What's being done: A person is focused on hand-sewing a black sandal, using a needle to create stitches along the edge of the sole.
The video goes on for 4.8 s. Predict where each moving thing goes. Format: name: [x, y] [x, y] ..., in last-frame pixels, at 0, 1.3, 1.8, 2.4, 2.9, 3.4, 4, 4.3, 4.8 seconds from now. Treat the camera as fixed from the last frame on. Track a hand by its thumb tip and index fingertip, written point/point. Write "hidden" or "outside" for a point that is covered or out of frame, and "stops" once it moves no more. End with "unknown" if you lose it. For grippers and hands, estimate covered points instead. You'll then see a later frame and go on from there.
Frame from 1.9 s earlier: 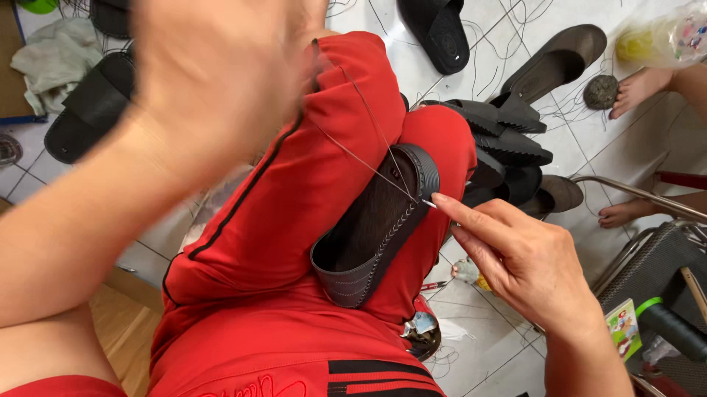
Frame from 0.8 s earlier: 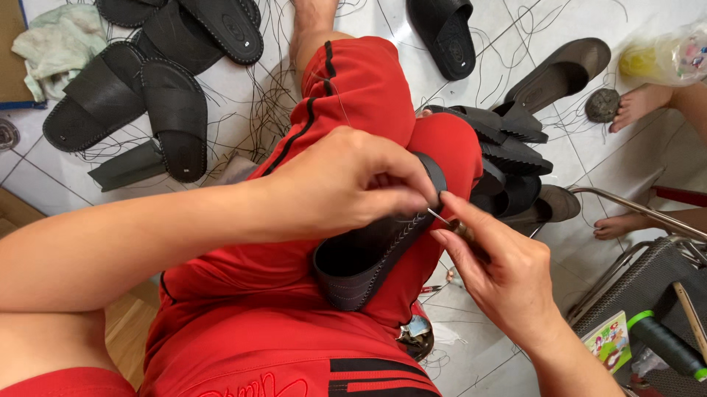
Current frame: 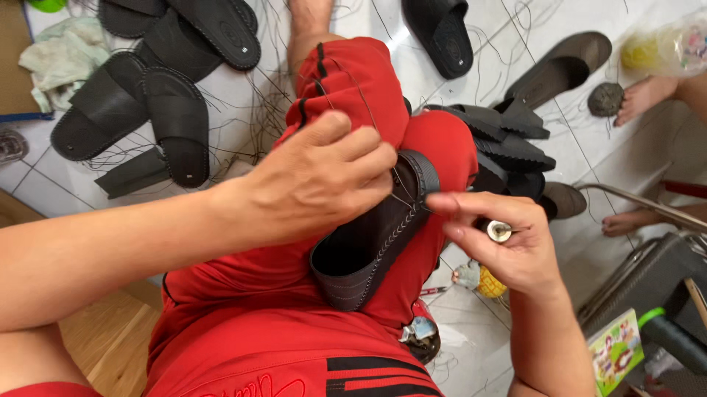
black sandal with stitched edge: [373, 232] [373, 232] [377, 261] [367, 271] [369, 251] [372, 245] [380, 250] [391, 244] [373, 252]
sewing awl with metal-capped handle: [495, 229] [567, 157] [477, 308] [425, 282] [393, 266] [400, 272] [408, 295] [414, 277] [430, 315]
long dark sewing thread: [400, 187] [357, 113] [319, 242] [319, 242] [319, 242] [319, 242] [366, 278] [383, 271] [376, 266]
left hand: [379, 171]/[374, 181] [442, 201]/[485, 145] [349, 304]/[386, 260] [296, 253]/[317, 227] [390, 264]/[411, 239] [404, 258]/[415, 233] [375, 286]/[380, 278] [382, 269]/[384, 251] [372, 264]/[352, 259]
right hand: [446, 229]/[435, 204] [499, 144]/[507, 140] [445, 279]/[464, 254] [415, 305]/[418, 267] [406, 302]/[402, 275] [403, 292]/[402, 282] [394, 295]/[408, 273] [425, 310]/[415, 281] [392, 310]/[397, 290]

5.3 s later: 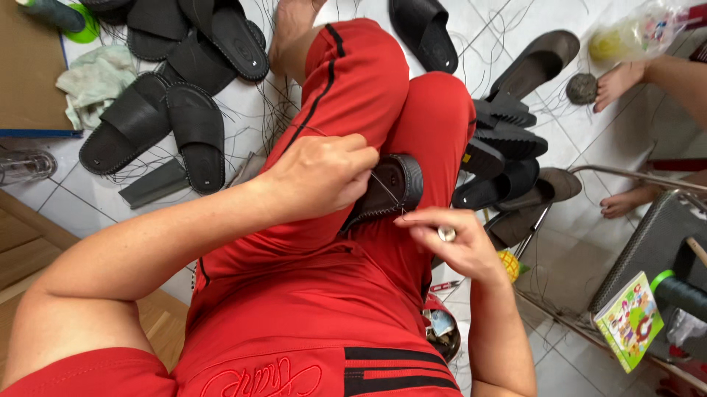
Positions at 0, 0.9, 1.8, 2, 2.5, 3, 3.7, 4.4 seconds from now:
black sandal with stitched edge: [384, 190] [384, 190] [384, 190] [396, 188] [402, 185] [399, 175] [384, 179] [384, 179]
sewing awl with metal-capped handle: [445, 233] [453, 225] [409, 206] [411, 206] [411, 207] [413, 210] [449, 223] [446, 220]
long dark sewing thread: [387, 190] [404, 210] [385, 192] [389, 194] [389, 194] [309, 150] [385, 184] [398, 201]
left hand: [366, 175]/[363, 177] [436, 117]/[452, 122] [373, 156]/[372, 123] [388, 219]/[400, 160] [388, 220]/[401, 165] [394, 213]/[399, 196] [371, 192]/[367, 179] [413, 162]/[413, 188]
right hand: [412, 232]/[404, 221] [416, 229]/[417, 228] [435, 234]/[418, 208] [440, 238]/[421, 205] [414, 226]/[414, 215] [430, 232]/[421, 207] [417, 223]/[410, 208] [418, 241]/[421, 223]

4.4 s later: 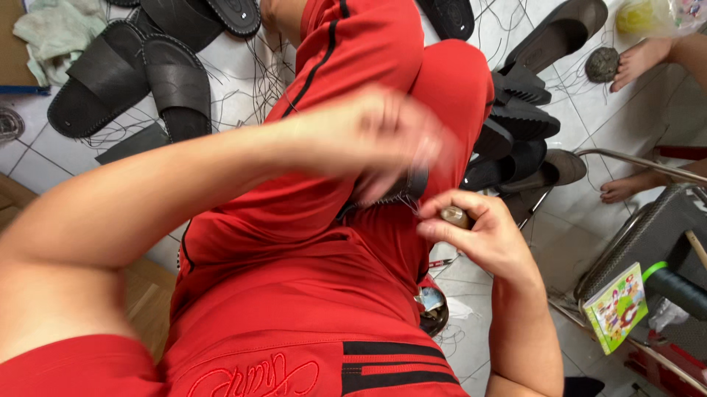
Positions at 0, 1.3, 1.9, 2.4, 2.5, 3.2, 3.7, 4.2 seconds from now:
black sandal with stitched edge: [398, 185] [401, 174] [399, 173] [408, 167] [407, 166] [395, 161] [387, 154] [387, 154]
sewing awl with metal-capped handle: [454, 216] [420, 190] [425, 195] [421, 200] [429, 194] [453, 200] [466, 205] [509, 181]
long dark sewing thread: [409, 203] [343, 53] [343, 53] [321, 102] [319, 101] [314, 90] [413, 191] [395, 163]
left hand: [431, 161]/[426, 188] [396, 208]/[403, 144] [394, 196]/[393, 182] [401, 200]/[395, 182] [404, 188]/[395, 173] [387, 168]/[377, 172] [395, 195]/[389, 205] [441, 55]/[439, 32]
right hand: [422, 236]/[427, 217] [451, 225]/[429, 191] [433, 216]/[437, 200] [451, 230]/[432, 191] [464, 232]/[436, 190] [421, 189]/[413, 183] [441, 231]/[453, 192] [468, 188]/[465, 190]

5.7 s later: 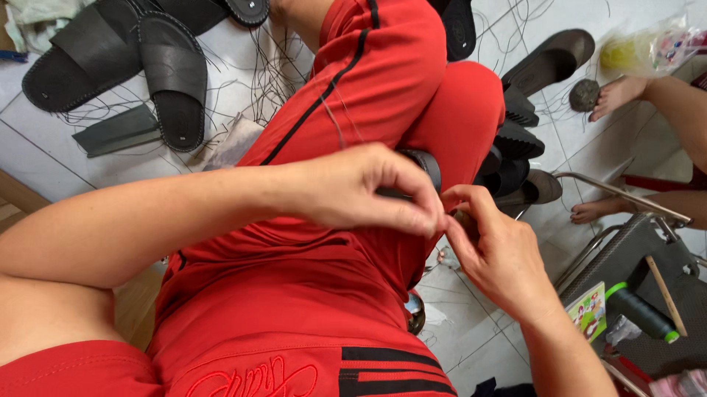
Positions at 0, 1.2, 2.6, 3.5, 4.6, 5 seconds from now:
black sandal with stitched edge: [418, 171] [406, 186] [378, 227] [397, 221] stops
sewing awl with metal-capped handle: [461, 218] hidden [428, 250] [456, 270] [404, 250] [398, 250]
long dark sewing thread: [340, 119] [438, 202] [297, 187] [368, 287] hidden hidden
left hand: [425, 227]/[417, 229] [412, 182]/[400, 177] [373, 235]/[402, 176] [298, 316]/[315, 315] [362, 260]/[413, 206] [369, 256]/[413, 207]
right hand: [443, 225]/[448, 201] [499, 226]/[503, 227] [398, 251]/[410, 205] [441, 249]/[451, 231] [408, 281]/[410, 257] [409, 279]/[408, 256]

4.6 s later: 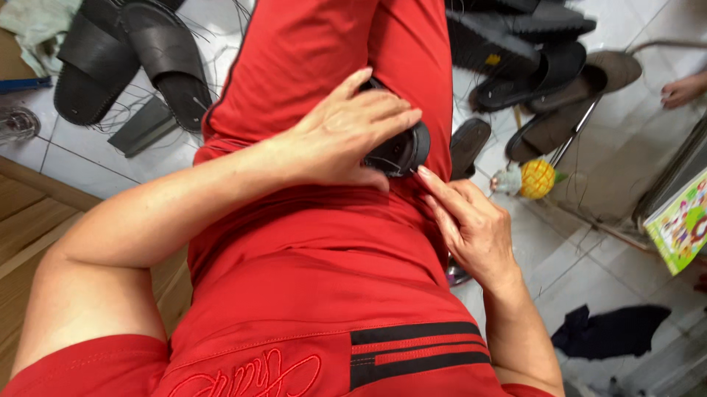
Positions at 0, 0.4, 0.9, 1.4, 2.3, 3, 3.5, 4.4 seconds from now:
black sandal with stitched edge: [395, 143] [395, 143] [407, 141] [381, 121] [395, 117] [385, 105] stops
sewing awl with metal-capped handle: [415, 172] [411, 175] [413, 170] [413, 174] [409, 168] [435, 190] [442, 188] [415, 159]
long dark sewing thread: hidden hidden hidden [245, 146] [248, 137] [292, 106] [427, 113] [317, 88]
left hand: [376, 195]/[415, 119] [384, 190]/[417, 122] [390, 188]/[416, 125] [385, 186]/[376, 183] [398, 164]/[400, 150] [395, 155]/[381, 155] [398, 157]/[394, 175] [384, 130]/[395, 103]
right hand: [429, 206]/[422, 178] [431, 204]/[421, 178] [424, 192]/[419, 179] [421, 190]/[419, 183] [433, 195]/[420, 170] [420, 184]/[420, 172] [416, 219]/[421, 187] [441, 187]/[425, 160]

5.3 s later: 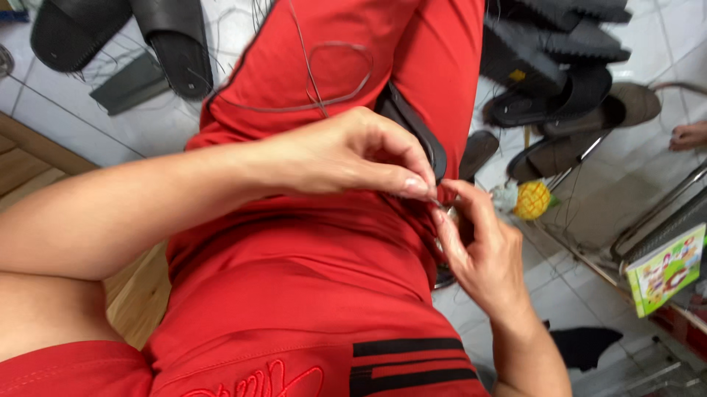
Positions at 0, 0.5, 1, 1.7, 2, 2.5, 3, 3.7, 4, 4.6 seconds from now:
black sandal with stitched edge: [411, 130] [419, 140] [414, 139] [405, 151] [405, 151] [405, 151] [414, 138] [410, 149] stops
sewing awl with metal-capped handle: [453, 213] [462, 208] [471, 203] [470, 193] [518, 194] [434, 189] [439, 190] [453, 216] [494, 225] [580, 198]
long dark sewing thread: [320, 94] [329, 91] [336, 82] [429, 133] [434, 189] [399, 167] [339, 58] [347, 59] [438, 193] [431, 186]
left hand: [418, 196]/[426, 201] [416, 182]/[420, 172] [401, 176]/[389, 176] [461, 70]/[443, 89] [450, 75]/[417, 70] [385, 114]/[382, 96] [405, 197]/[407, 171] [392, 158]/[404, 151] [369, 94]/[406, 83] [388, 183]/[368, 172]
right hand: [439, 219]/[446, 193] [459, 231]/[447, 223] [441, 186]/[432, 174] [435, 200]/[436, 201] [470, 197]/[472, 199] [457, 219]/[442, 187] [446, 207]/[445, 199] [464, 218]/[452, 197] [462, 247]/[462, 187] [549, 189]/[556, 180]

